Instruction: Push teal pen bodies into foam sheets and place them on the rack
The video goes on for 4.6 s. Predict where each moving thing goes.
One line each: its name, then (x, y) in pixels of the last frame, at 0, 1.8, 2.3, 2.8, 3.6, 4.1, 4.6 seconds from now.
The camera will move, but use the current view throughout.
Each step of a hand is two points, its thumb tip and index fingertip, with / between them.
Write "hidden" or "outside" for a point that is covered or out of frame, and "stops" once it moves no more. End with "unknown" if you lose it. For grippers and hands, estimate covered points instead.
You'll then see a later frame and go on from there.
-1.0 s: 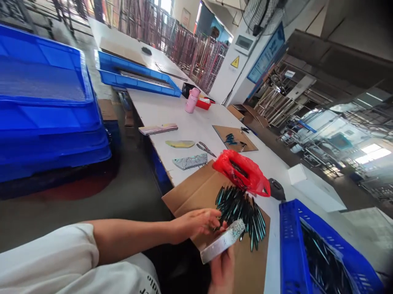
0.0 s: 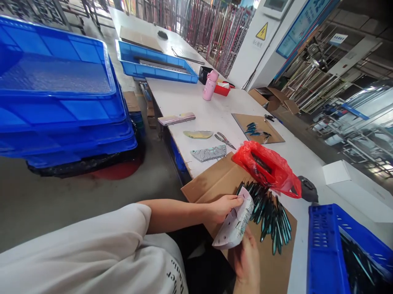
teal pen body: hidden hidden hidden (274, 221) (267, 217) stops

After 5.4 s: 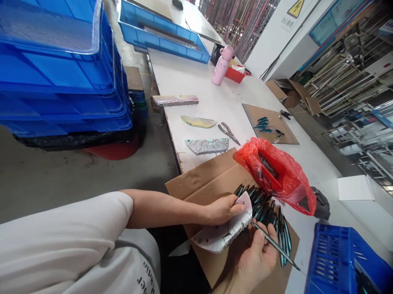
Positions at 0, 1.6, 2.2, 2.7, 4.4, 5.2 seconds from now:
white curved foam sheet: (225, 227) (225, 220) (226, 224) (226, 225) (225, 216) (225, 220)
teal pen body: (276, 246) (275, 230) (276, 238) (276, 240) (270, 213) (273, 221)
teal pen body: hidden (280, 287) (261, 244) (261, 243) (265, 225) (268, 236)
left hand: (245, 208)/(242, 212) (241, 197)/(239, 202) (243, 202)/(240, 206) (243, 203)/(240, 207) (239, 191)/(241, 198) (239, 194)/(239, 199)
right hand: (260, 231)/(270, 227) (265, 266)/(268, 261) (256, 236)/(251, 231) (255, 236)/(252, 230) (242, 236)/(249, 234) (261, 293)/(260, 284)

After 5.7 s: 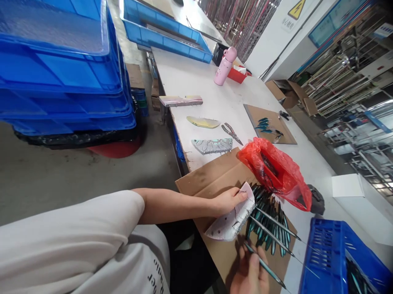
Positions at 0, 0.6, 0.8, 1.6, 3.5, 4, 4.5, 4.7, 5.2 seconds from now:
white curved foam sheet: (232, 216) (234, 220) (234, 220) (235, 221) (235, 206) (237, 212) stops
teal pen body: (276, 223) (275, 232) (277, 236) (276, 236) (274, 199) (279, 218) stops
teal pen body: (270, 234) (270, 243) (269, 247) (269, 247) (272, 209) (274, 229) stops
teal pen body: (262, 265) (259, 249) (255, 247) (258, 254) (270, 218) (271, 241) stops
left hand: (246, 194)/(244, 198) (251, 215)/(250, 203) (245, 226)/(254, 207) (246, 227)/(255, 207) (246, 199)/(248, 196) (252, 217)/(255, 205) (251, 217)/(255, 201) stops

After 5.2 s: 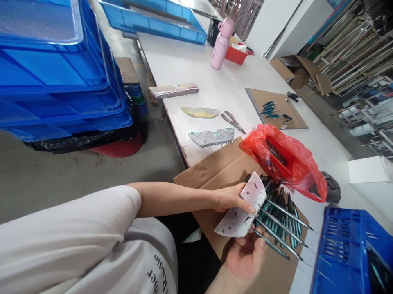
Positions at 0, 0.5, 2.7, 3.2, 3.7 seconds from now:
left hand: (256, 215)/(260, 196) (256, 216)/(259, 195) (255, 221)/(250, 175) stops

